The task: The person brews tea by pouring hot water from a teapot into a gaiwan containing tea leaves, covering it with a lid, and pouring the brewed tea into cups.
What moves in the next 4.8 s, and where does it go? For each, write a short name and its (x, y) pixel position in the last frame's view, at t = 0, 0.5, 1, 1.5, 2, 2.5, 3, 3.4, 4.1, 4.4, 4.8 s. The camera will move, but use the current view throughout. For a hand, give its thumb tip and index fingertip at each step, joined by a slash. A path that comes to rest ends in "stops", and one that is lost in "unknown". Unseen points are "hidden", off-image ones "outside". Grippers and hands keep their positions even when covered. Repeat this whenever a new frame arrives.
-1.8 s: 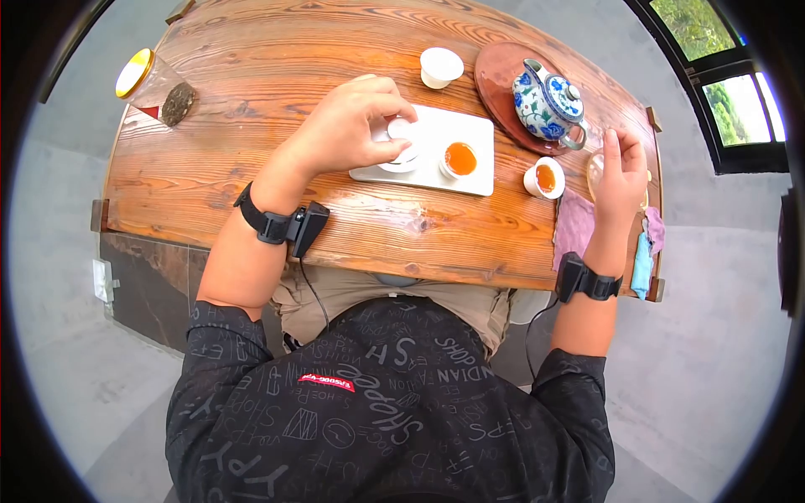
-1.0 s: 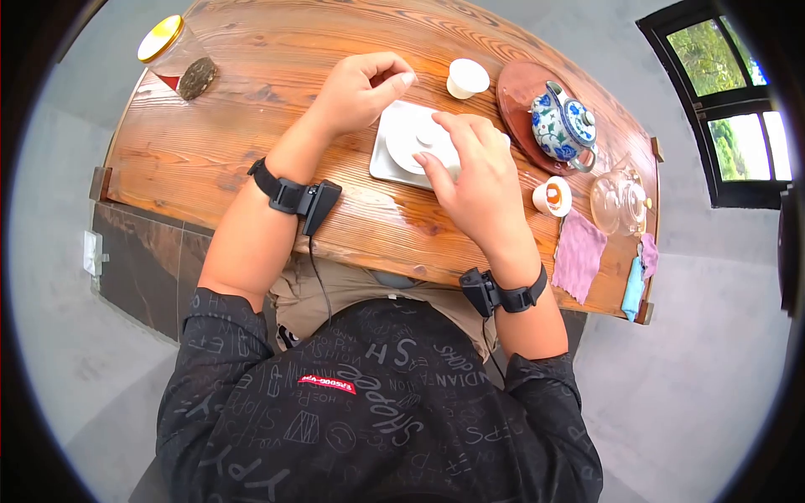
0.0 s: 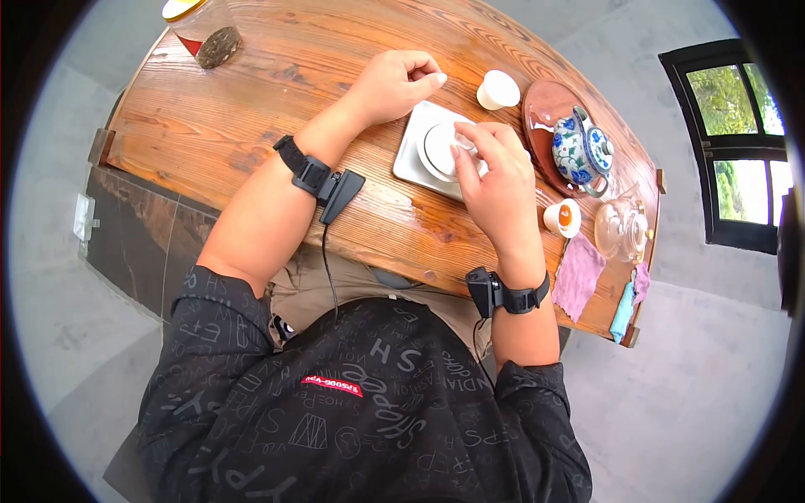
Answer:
white gaiwan lid: (453, 146) (451, 147) (451, 146) (449, 143) (529, 125) (553, 118) (525, 114) (464, 125) (461, 136) stops
white gaiwan bowl: (447, 152) (447, 152) (447, 152) (447, 149) (524, 130) (548, 123) (522, 119) (463, 131) (458, 140) stops
right hand: (457, 151)/(461, 130) (456, 155)/(463, 137) (432, 190)/(463, 148) (434, 173)/(461, 145) (500, 151)/(540, 128) (531, 136)/(561, 112) (507, 139)/(534, 111) (457, 163)/(478, 125) (456, 174)/(475, 136) (463, 155)/(476, 137) (466, 145)/(474, 140)

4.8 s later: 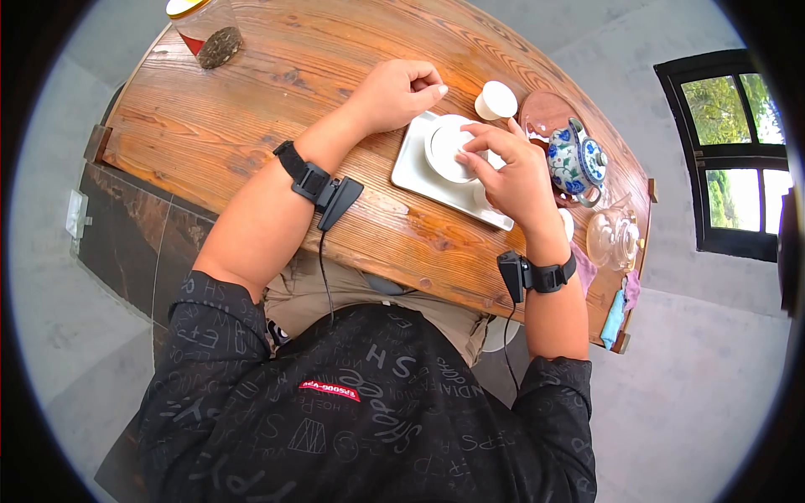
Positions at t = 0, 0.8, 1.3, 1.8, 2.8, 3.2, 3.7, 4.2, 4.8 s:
white gaiwan lid: (458, 147) (455, 145) (458, 147) (463, 144) (536, 109) (531, 100) (529, 94) (520, 96) (523, 82)
white gaiwan bowl: (455, 151) (455, 151) (456, 152) (460, 149) (534, 118) (529, 111) (530, 103) (526, 102) (528, 87)
right hand: (464, 156)/(472, 151) (462, 157)/(471, 145) (453, 190)/(468, 145) (457, 180)/(476, 143) (525, 124)/(544, 93) (520, 116)/(531, 87) (524, 116)/(524, 84) (535, 116)/(515, 81) (540, 103)/(509, 75)

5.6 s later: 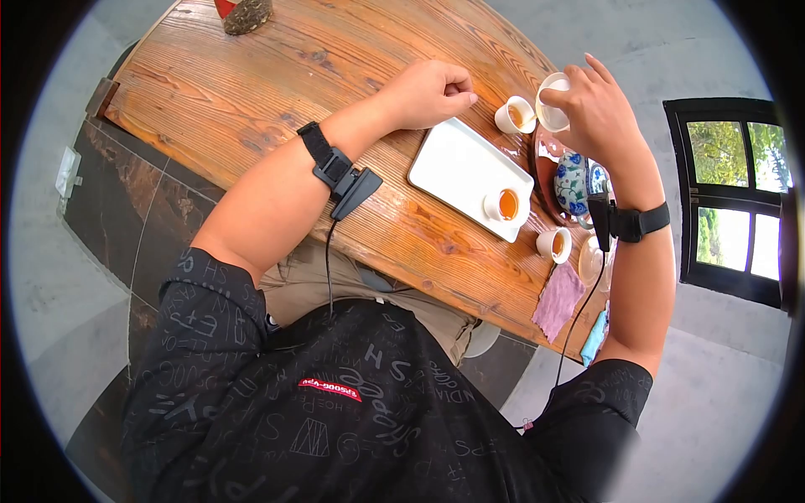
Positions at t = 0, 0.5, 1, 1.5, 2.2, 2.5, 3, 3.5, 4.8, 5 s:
white gaiwan lid: (552, 102) (559, 97) (576, 89) (555, 92) (557, 94) (556, 98) (519, 148) (471, 152) (478, 161) (478, 161)
white gaiwan bowl: (556, 108) (562, 103) (578, 98) (549, 110) (551, 111) (551, 116) (515, 155) (465, 157) (472, 165) (472, 165)
right hand: (563, 123)/(543, 94) (567, 115)/(548, 85) (587, 104)/(572, 84) (565, 113)/(542, 96) (571, 118)/(548, 101) (566, 129)/(548, 101) (491, 172)/(530, 150) (445, 175)/(481, 152) (513, 230)/(546, 218) (502, 217)/(548, 190)

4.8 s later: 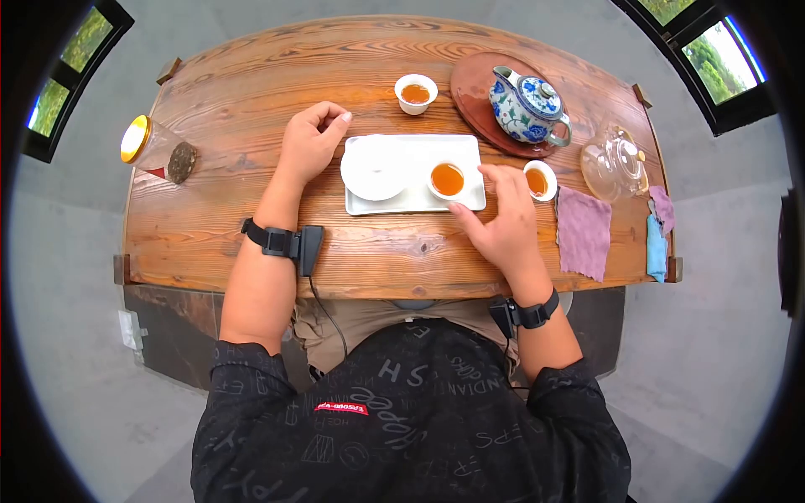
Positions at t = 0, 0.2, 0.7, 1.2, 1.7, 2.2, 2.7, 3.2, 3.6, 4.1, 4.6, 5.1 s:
small white teacup: (447, 180) (448, 180) (440, 160) (441, 166) (438, 187) stops
right hand: (459, 201)/(483, 170) (442, 196)/(466, 143) (431, 178)/(444, 123) (431, 187)/(443, 130) (430, 205)/(436, 150) (431, 201)/(444, 143) (428, 204)/(445, 151) (425, 206)/(446, 156) (425, 204)/(446, 156) (426, 205)/(446, 157) (426, 205)/(446, 155) (434, 198)/(439, 157)

